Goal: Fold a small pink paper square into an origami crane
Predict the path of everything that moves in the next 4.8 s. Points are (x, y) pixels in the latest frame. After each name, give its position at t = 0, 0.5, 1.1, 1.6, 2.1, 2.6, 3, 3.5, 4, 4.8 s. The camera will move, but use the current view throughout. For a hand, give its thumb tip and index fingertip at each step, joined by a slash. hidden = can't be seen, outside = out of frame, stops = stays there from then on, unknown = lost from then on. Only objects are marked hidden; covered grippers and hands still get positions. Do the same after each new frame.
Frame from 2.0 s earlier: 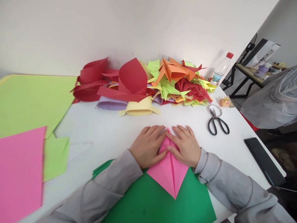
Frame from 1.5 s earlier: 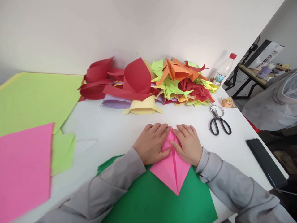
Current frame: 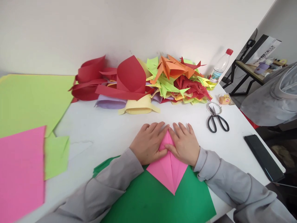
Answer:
folded pink origami paper: (169, 162) (170, 162) (170, 162) (170, 161) (170, 162) (170, 162) (171, 162) (171, 161) (169, 155) (169, 155)
left hand: (167, 145)/(169, 127) (167, 144)/(169, 126) (167, 145)/(169, 126) (166, 146)/(169, 138) (165, 147)/(170, 143) (168, 148)/(172, 142) (168, 147)/(173, 142) (167, 147)/(172, 143) (165, 142)/(169, 139) (164, 143)/(173, 136)
right hand: (164, 145)/(168, 127) (164, 145)/(169, 127) (164, 145)/(169, 127) (164, 146)/(169, 128) (162, 151)/(168, 128) (162, 152)/(168, 128) (162, 150)/(167, 127) (163, 148)/(171, 122) (171, 155)/(172, 133) (170, 158)/(170, 137)

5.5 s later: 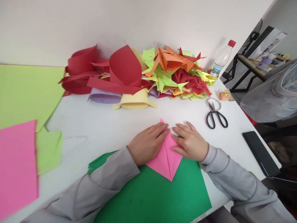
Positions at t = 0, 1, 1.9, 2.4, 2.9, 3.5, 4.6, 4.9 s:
left hand: (160, 140)/(170, 131) (162, 139)/(169, 130) (161, 138)/(171, 130) (163, 138)/(170, 127) (164, 137)/(168, 125) (165, 137)/(167, 124) (164, 135)/(165, 119) (164, 134)/(159, 116)
right hand: (170, 150)/(170, 137) (171, 199)/(163, 152) (182, 209)/(176, 211) (171, 153)/(170, 144) (165, 145)/(167, 135) (161, 158)/(168, 143) (165, 154)/(171, 145) (167, 149)/(170, 145)

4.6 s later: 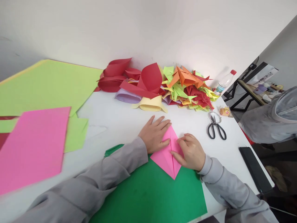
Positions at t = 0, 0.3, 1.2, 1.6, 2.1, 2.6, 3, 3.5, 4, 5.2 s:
left hand: (170, 138)/(172, 124) (169, 137)/(167, 120) (175, 149)/(174, 144) (173, 150)/(171, 144) (175, 150)/(170, 142) (175, 149)/(166, 151) (174, 149)/(164, 157) (173, 156)/(172, 155) (173, 155)/(178, 149) (174, 157)/(182, 149)
right hand: (171, 152)/(176, 146) (173, 149)/(175, 146) (172, 137)/(170, 126) (171, 140)/(165, 131) (172, 136)/(166, 133) (177, 126)/(173, 124) (171, 135)/(173, 123) (170, 133)/(172, 120) (178, 148)/(174, 122) (176, 122)/(172, 114)

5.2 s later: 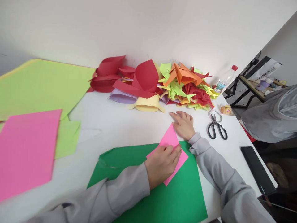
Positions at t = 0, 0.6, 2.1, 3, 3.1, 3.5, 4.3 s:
folded pink origami paper: (169, 151) (169, 152) (171, 152) (169, 152) (168, 153) (169, 154) (167, 143)
left hand: (173, 159)/(182, 151) (175, 159)/(181, 151) (170, 153)/(175, 143) (168, 167)/(171, 157) (169, 177)/(170, 164) (172, 190)/(175, 176) (157, 159)/(167, 153)
right hand: (174, 122)/(170, 113) (169, 121)/(173, 113) (163, 135)/(170, 115) (171, 121)/(171, 114) (170, 122)/(171, 114) (170, 122)/(171, 114) (174, 145)/(170, 140)

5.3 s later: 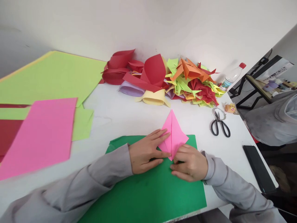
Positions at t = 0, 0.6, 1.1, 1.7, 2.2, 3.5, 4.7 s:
left hand: (161, 158)/(172, 156) (161, 156)/(174, 153) (162, 155)/(173, 152) (168, 161)/(174, 138) (179, 144)/(176, 127) (175, 122)/(173, 111) (157, 131)/(162, 127)
right hand: (172, 174)/(173, 170) (171, 168)/(170, 160) (172, 164)/(169, 160) (169, 167)/(170, 161) (169, 167)/(168, 162) (174, 148)/(172, 148) (162, 148)/(172, 128)

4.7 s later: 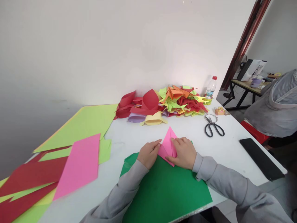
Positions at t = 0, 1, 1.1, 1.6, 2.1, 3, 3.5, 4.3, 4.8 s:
folded pink origami paper: (168, 147) (165, 147) (168, 150) (168, 154) (164, 149) (170, 152) (169, 151) stops
left hand: (159, 144)/(163, 141) (164, 142)/(162, 136) (166, 145)/(163, 137) (165, 182)/(170, 144) (166, 165)/(169, 142) (157, 155)/(169, 146) (158, 155)/(170, 148) (159, 151)/(167, 150) (159, 155)/(168, 146)
right hand: (165, 157)/(170, 138) (178, 134)/(173, 140) (175, 140)/(176, 136) (177, 146)/(175, 139) (172, 154)/(169, 145) (170, 163)/(165, 160) (169, 161)/(162, 157) (159, 174)/(163, 158) (161, 170)/(164, 152)

